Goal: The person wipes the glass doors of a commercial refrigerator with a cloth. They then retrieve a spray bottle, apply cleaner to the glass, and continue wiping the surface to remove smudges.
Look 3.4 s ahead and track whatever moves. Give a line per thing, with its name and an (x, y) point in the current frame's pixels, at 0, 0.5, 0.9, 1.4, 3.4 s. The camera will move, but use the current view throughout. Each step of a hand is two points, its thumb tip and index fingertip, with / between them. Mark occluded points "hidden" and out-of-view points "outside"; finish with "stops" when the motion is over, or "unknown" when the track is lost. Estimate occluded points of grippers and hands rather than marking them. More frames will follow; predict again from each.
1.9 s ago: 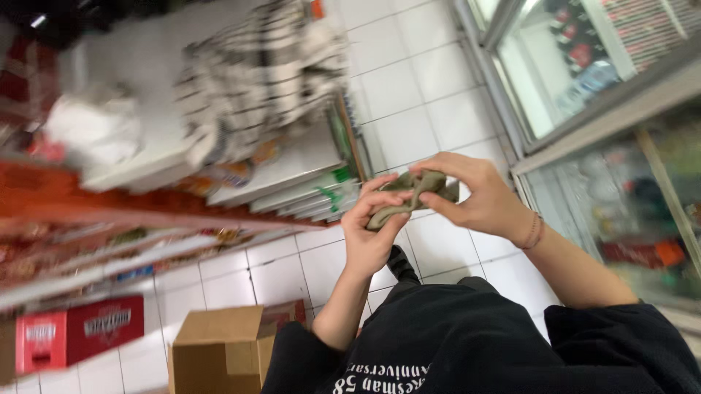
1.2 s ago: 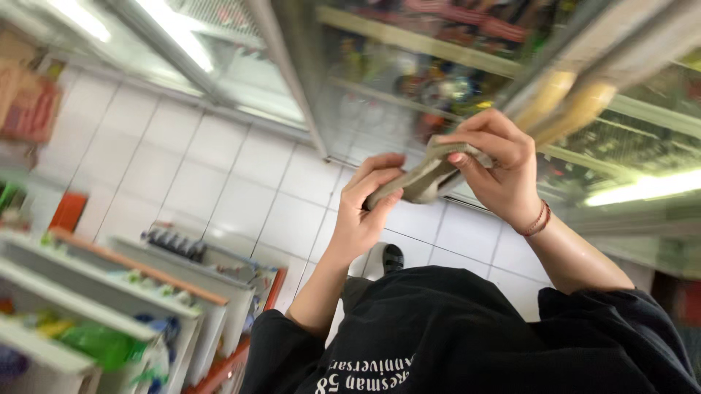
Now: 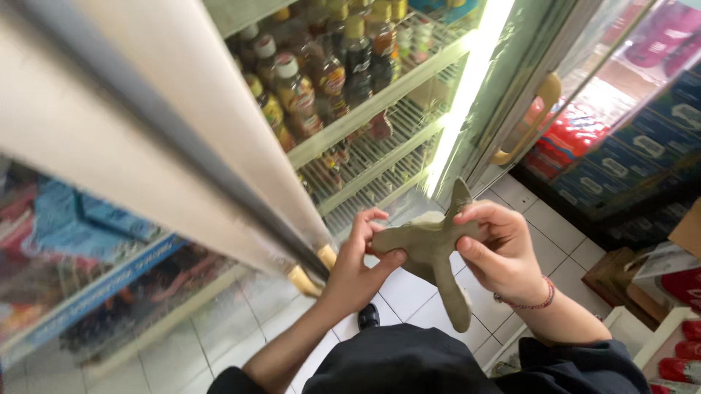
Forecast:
olive-grey cleaning cloth: (432, 245) (428, 204) (479, 123) (467, 12) hidden
left hand: (405, 254)/(389, 213) (384, 225)/(373, 193) (419, 141)/(422, 128) (462, 37)/(451, 14) unknown
right hand: (464, 242)/(458, 222) (480, 211)/(480, 173) (530, 101)/(535, 80) outside unknown

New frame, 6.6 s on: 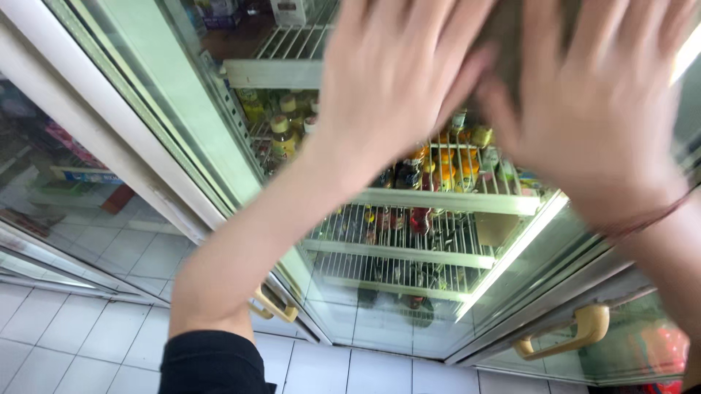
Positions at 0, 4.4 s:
olive-grey cleaning cloth: (504, 44) (402, 208)
left hand: (451, 84)/(459, 25) (377, 222)/(384, 201)
right hand: (495, 99)/(547, 25) (404, 233)/(421, 211)

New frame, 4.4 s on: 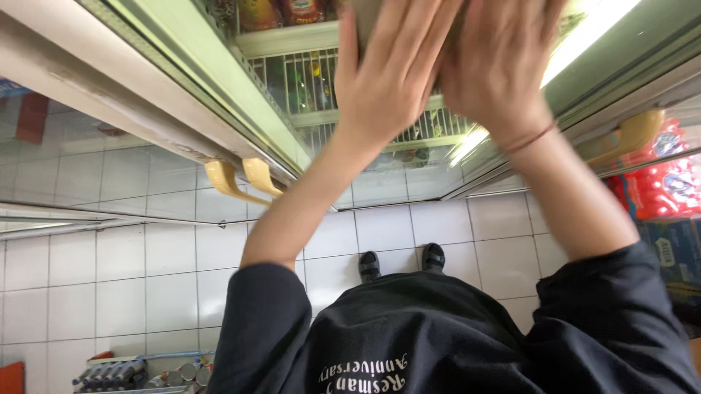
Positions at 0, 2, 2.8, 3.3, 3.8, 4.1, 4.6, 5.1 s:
olive-grey cleaning cloth: (451, 27) outside (546, 130) (528, 116) (454, 138) (447, 109) (381, 157) (328, 126)
left hand: (419, 58)/(434, 16) outside (543, 138)/(572, 121) (504, 127)/(534, 115) (445, 154)/(458, 134) (427, 131)/(439, 110) (381, 173)/(373, 154) (330, 143)/(316, 123)
right hand: (448, 68)/(473, 27) outside (534, 162)/(548, 126) (507, 139)/(528, 108) (449, 167)/(454, 137) (429, 137)/(446, 104) (387, 178)/(380, 157) (347, 154)/(334, 132)

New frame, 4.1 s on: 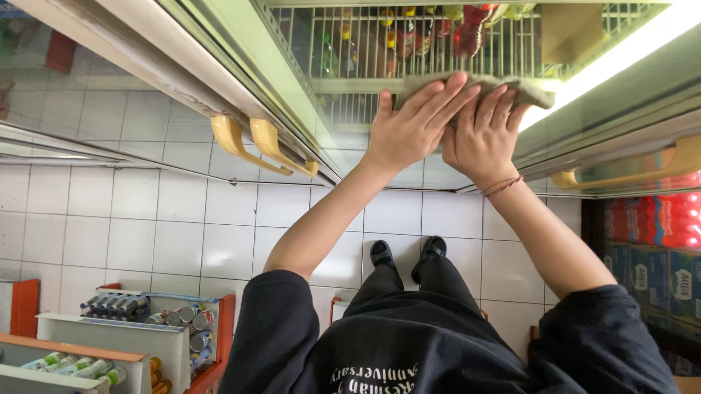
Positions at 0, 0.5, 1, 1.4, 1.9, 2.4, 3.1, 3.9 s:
olive-grey cleaning cloth: (476, 92) (396, 137) (342, 93) (349, 128) (367, 161) (365, 169) (382, 162) (398, 161)
left hand: (449, 115)/(466, 91) (394, 154)/(389, 131) (341, 112)/(328, 87) (349, 141)/(335, 125) (367, 165)/(360, 160) (385, 165)/(354, 163) (396, 170)/(391, 153) (413, 171)/(411, 156)
right hand: (451, 122)/(477, 87) (399, 160)/(395, 136) (358, 128)/(347, 101) (362, 147)/(354, 134) (376, 170)/(368, 162) (402, 190)/(394, 184) (434, 187)/(432, 182) (452, 192)/(452, 187)

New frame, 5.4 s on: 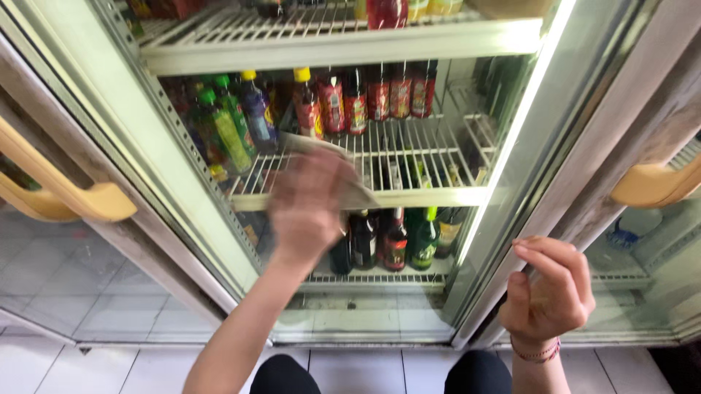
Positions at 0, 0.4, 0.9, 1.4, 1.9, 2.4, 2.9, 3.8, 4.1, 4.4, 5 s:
olive-grey cleaning cloth: (323, 175) (505, 116) (495, 28) (534, 223) (496, 148) (413, 214) (381, 283) (323, 223) (314, 196) (269, 292) (227, 259)
left hand: (349, 185)/(352, 158) (528, 152)/(559, 96) (545, 57)/outside (521, 238)/(565, 228) (491, 182)/(503, 148) (406, 219)/(430, 205) (385, 286)/(410, 275) (346, 235)/(329, 209) (323, 210)/(306, 187) (287, 290)/(253, 278) (255, 265)/(216, 245)
right hand: (519, 261)/(523, 244) (528, 255)/(531, 239) (548, 263)/(550, 247) (539, 285)/(545, 270) (528, 303)/(531, 289) (467, 302)/(464, 287) (437, 303)/(432, 287) (379, 318)/(371, 306) (363, 321)/(355, 309) (352, 329)/(344, 318) (340, 337)/(331, 327)

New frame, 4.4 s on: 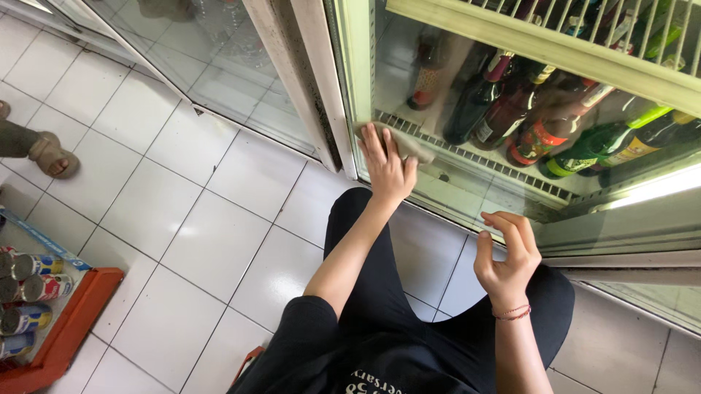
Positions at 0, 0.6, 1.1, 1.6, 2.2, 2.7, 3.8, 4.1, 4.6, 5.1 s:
olive-grey cleaning cloth: (396, 142) (374, 83) (381, 184) (408, 110) (414, 185) (491, 209) (630, 190) outside (490, 234) (550, 258)
left hand: (417, 148)/(384, 118) (404, 105)/(367, 57) (378, 172)/(360, 168) (434, 137)/(409, 109) (416, 192)/(440, 191) (484, 211)/(522, 218) (625, 214)/(685, 213) outside (488, 230)/(501, 234) (536, 258)/(561, 268)
right hand: (488, 229)/(487, 215) (463, 227)/(460, 213) (451, 241)/(448, 228) (466, 237)/(462, 223) (475, 246)/(474, 233) (525, 266)/(527, 254) (585, 305)/(591, 296) (592, 308)/(597, 299) (572, 303)/(577, 294) (576, 290)/(578, 282)

